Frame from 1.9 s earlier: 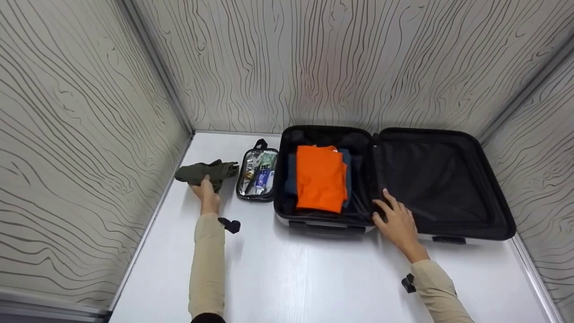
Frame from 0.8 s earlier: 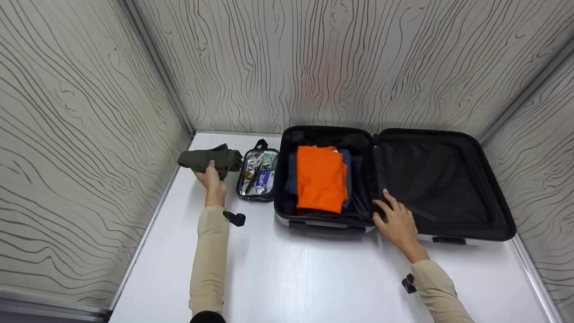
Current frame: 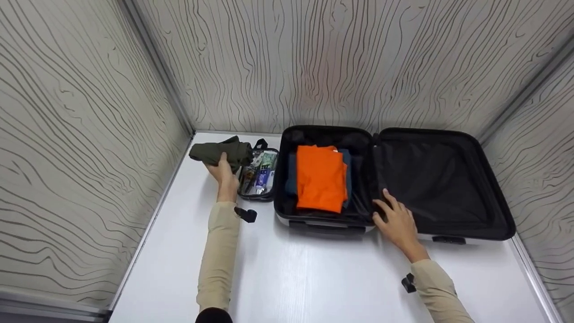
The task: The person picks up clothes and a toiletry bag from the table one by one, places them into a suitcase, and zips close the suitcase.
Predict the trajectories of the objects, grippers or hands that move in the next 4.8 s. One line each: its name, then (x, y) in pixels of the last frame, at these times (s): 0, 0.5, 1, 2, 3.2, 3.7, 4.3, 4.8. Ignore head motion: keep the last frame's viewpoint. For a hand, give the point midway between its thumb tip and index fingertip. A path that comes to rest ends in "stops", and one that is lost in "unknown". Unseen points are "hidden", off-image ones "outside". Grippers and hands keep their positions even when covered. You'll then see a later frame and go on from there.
folded olive green garment: (222, 153) (234, 146) (247, 136) (278, 130) (310, 158) (314, 163) (322, 167) (319, 171)
left hand: (221, 161) (232, 153) (244, 143) (275, 137) (307, 172) (320, 183) (327, 190) (308, 191)

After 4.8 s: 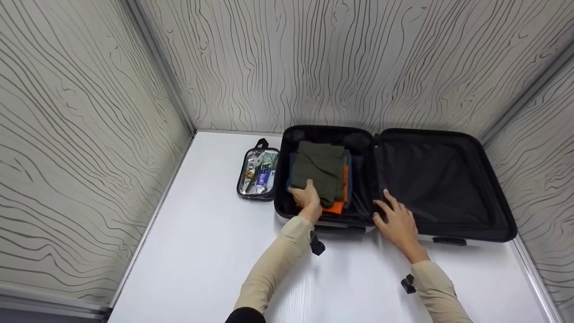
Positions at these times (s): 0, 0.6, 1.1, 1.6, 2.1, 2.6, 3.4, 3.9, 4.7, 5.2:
left hand: (308, 191) (308, 186) (335, 185) (340, 196) (344, 197) (343, 196) (324, 188) (316, 179) (301, 177) (292, 178)

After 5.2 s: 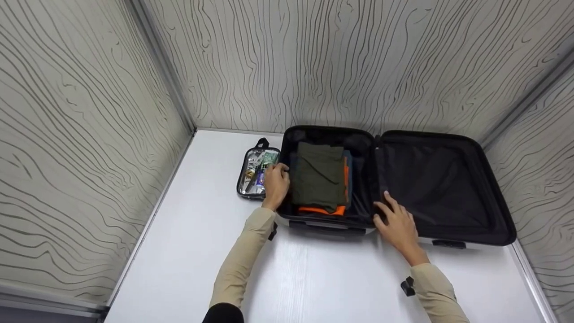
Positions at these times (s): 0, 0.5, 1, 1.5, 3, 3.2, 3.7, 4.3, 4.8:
left hand: (293, 178) (286, 180) (281, 182) (276, 186) (254, 197) (251, 198) (251, 201) (247, 194) (248, 197)

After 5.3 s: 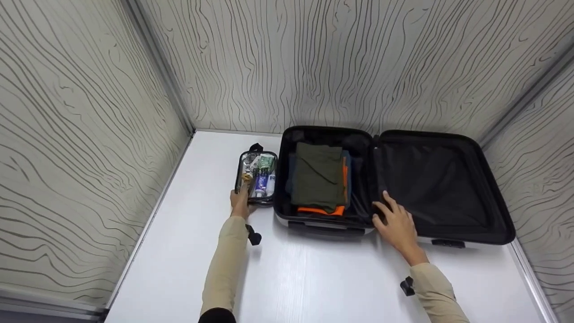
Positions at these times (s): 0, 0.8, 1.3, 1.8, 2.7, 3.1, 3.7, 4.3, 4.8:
clear toiletry bag with black trim: (257, 177) (256, 173) (252, 170) (248, 155) (266, 141) (281, 145) (303, 156) (314, 163) (316, 170)
left hand: (250, 194) (251, 191) (248, 186) (241, 171) (258, 157) (274, 160) (296, 169) (305, 176) (304, 184)

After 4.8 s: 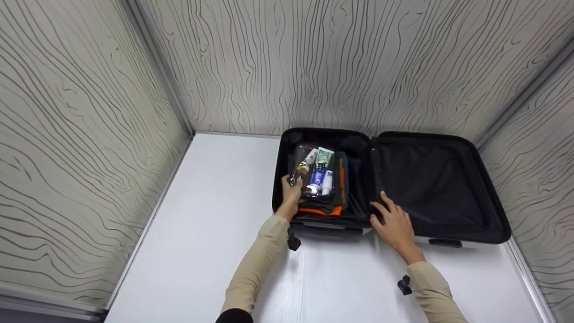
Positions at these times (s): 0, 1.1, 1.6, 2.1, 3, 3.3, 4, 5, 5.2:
left hand: (303, 185) (314, 192) (309, 188) (291, 182) (284, 185) stops
right hand: (378, 216) (378, 216) (378, 215) (383, 211) (447, 212) (467, 224) (480, 244) (481, 242) (485, 237)

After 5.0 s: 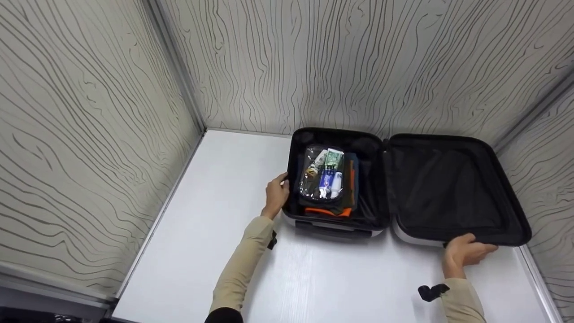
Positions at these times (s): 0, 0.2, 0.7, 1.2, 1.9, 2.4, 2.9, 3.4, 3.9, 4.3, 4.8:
white hard-shell suitcase with black lining: (396, 186) (398, 184) (400, 181) (400, 176) (398, 171) (393, 167) (387, 166) (379, 165) (381, 165) (367, 165) (357, 165)
right hand: (494, 250) (498, 246) (505, 231) (505, 217) (485, 204) (460, 195) (434, 194) (413, 193) (412, 190) (400, 195) (382, 198)

